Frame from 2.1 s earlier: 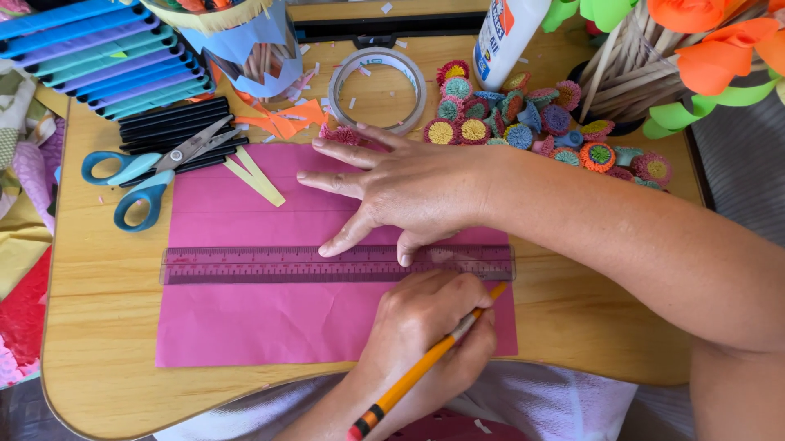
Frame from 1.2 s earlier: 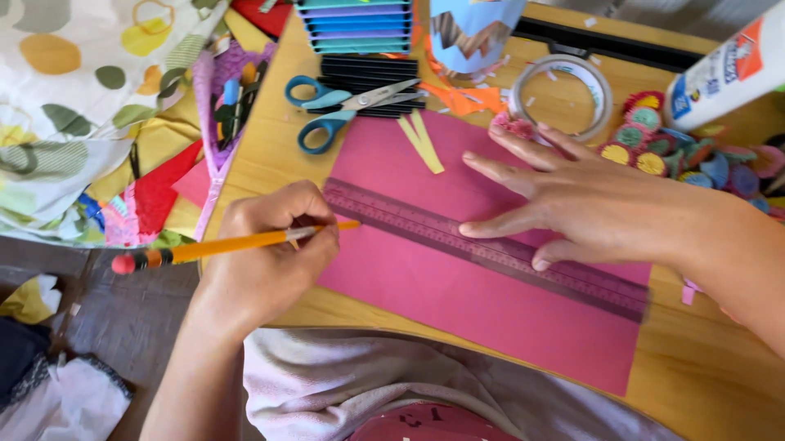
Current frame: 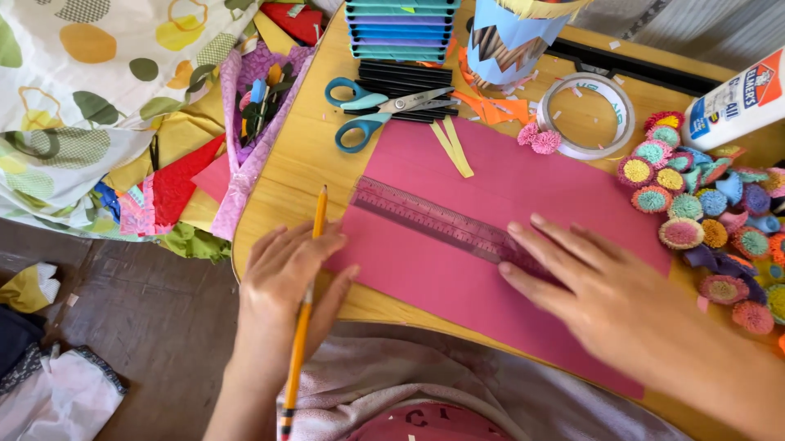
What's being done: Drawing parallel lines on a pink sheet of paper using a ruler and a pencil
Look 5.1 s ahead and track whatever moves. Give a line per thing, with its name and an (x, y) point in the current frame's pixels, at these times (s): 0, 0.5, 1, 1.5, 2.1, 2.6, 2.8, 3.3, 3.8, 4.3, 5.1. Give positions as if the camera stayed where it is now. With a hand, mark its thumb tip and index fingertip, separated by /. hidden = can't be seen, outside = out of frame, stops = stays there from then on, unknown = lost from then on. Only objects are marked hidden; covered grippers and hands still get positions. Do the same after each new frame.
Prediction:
yellow pencil with red eraser: (304, 312) (322, 306) (334, 307) (326, 304) (327, 300) (331, 292) (330, 283) (325, 263) (326, 263) (326, 264) (338, 300)
clear plastic ruler: (497, 245) (505, 278) (504, 279) (490, 279) (490, 277) (488, 278) (482, 278) (481, 277) (482, 276) (482, 275) (499, 281)
left hand: (354, 266)/(343, 244) (365, 264)/(358, 246) (366, 262)/(364, 247) (370, 260)/(350, 242) (370, 257)/(350, 240) (374, 255)/(355, 237) (375, 257)/(357, 241) (370, 262)/(351, 241) (370, 263)/(354, 244) (371, 263)/(353, 244) (382, 260)/(362, 246)
right hand: (574, 297)/(508, 270) (513, 411)/(503, 320) (508, 405)/(501, 320) (507, 408)/(506, 325) (505, 409)/(505, 329) (501, 409)/(504, 331) (504, 403)/(504, 334) (530, 375)/(511, 334) (532, 376)/(511, 336) (534, 375)/(512, 338) (517, 408)/(517, 328)

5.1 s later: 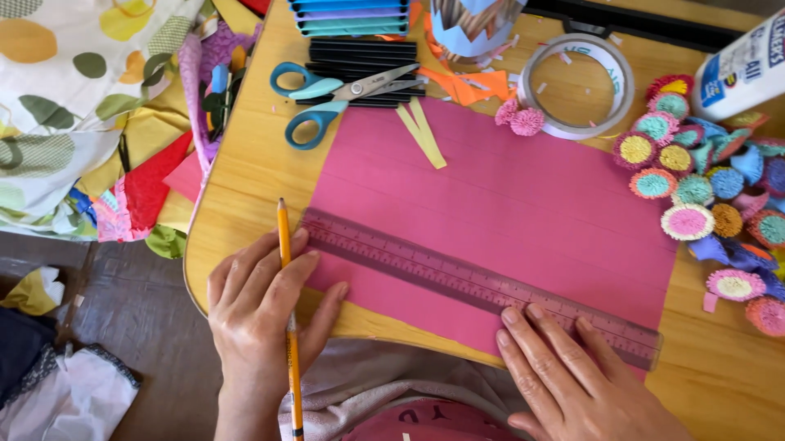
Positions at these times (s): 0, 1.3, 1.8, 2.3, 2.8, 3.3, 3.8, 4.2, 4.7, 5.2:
yellow pencil with red eraser: (291, 325) (290, 321) (290, 302) (289, 293) (293, 308) (294, 322) (296, 332) (386, 343) (555, 410) (577, 429)
left hand: (341, 273)/(315, 261) (341, 272)/(316, 260) (343, 275)/(320, 259) (343, 274)/(319, 263) (344, 277)/(321, 262) (320, 269)/(325, 262) (328, 309)/(315, 237) (384, 395)/(386, 336) (655, 400)/(656, 410) (652, 401)/(655, 408)
right hand: (503, 419)/(500, 334) (502, 417)/(499, 334) (503, 410)/(496, 336) (504, 408)/(497, 338) (515, 384)/(498, 327) (557, 300)/(492, 285) (550, 295)/(456, 282) (543, 306)/(456, 278) (549, 300)/(459, 281) (547, 300)/(460, 282)

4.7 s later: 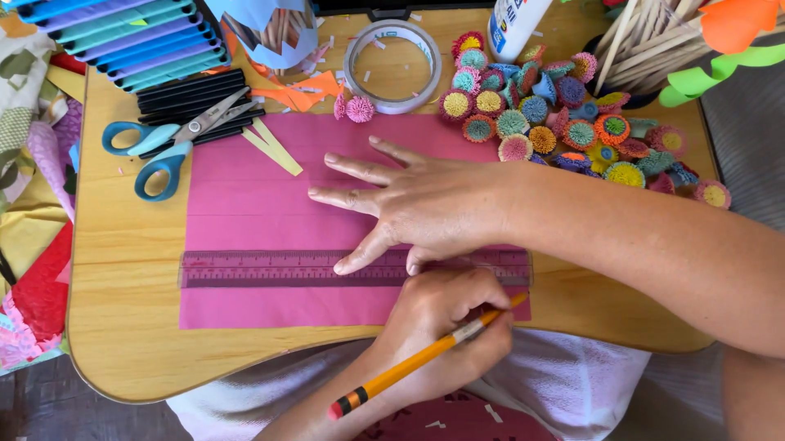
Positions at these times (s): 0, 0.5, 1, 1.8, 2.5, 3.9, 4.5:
yellow pencil with red eraser: (427, 355) (451, 364) (421, 363) (38, 341) outside (282, 310) (31, 259)
clear plastic ruler: (356, 268) (356, 269) (358, 270) (375, 267) (374, 266) (372, 325) (116, 214)
left hand: (504, 313)/(501, 321) (505, 314)/(503, 320) (483, 315)/(478, 317) (170, 315)/(157, 325) (116, 310)/(106, 322) (242, 313)/(229, 320) (15, 313)/(28, 277)
right hand: (430, 260)/(342, 273) (429, 261)/(343, 274) (425, 262)/(346, 277) (425, 271)/(334, 277) (423, 264)/(334, 275) (389, 197)/(379, 168) (380, 301)/(337, 225)

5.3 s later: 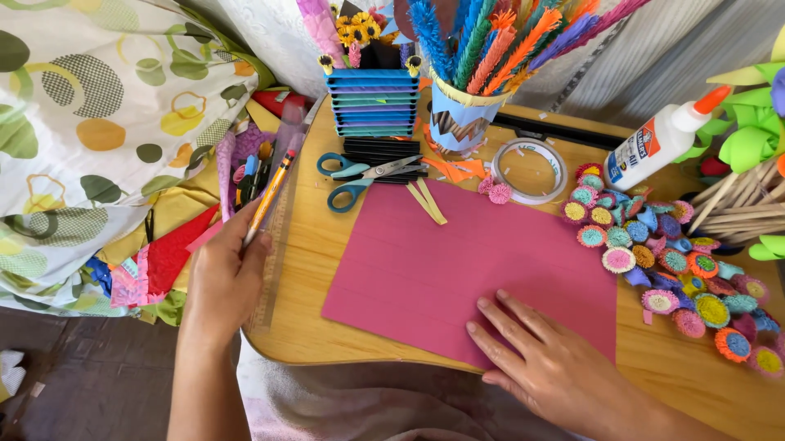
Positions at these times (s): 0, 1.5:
clear plastic ruler: (275, 220) (312, 248)
left hand: (263, 239)/(269, 197) (339, 140)/(362, 131)
right hand: (481, 376)/(472, 328) (512, 373)/(477, 346)

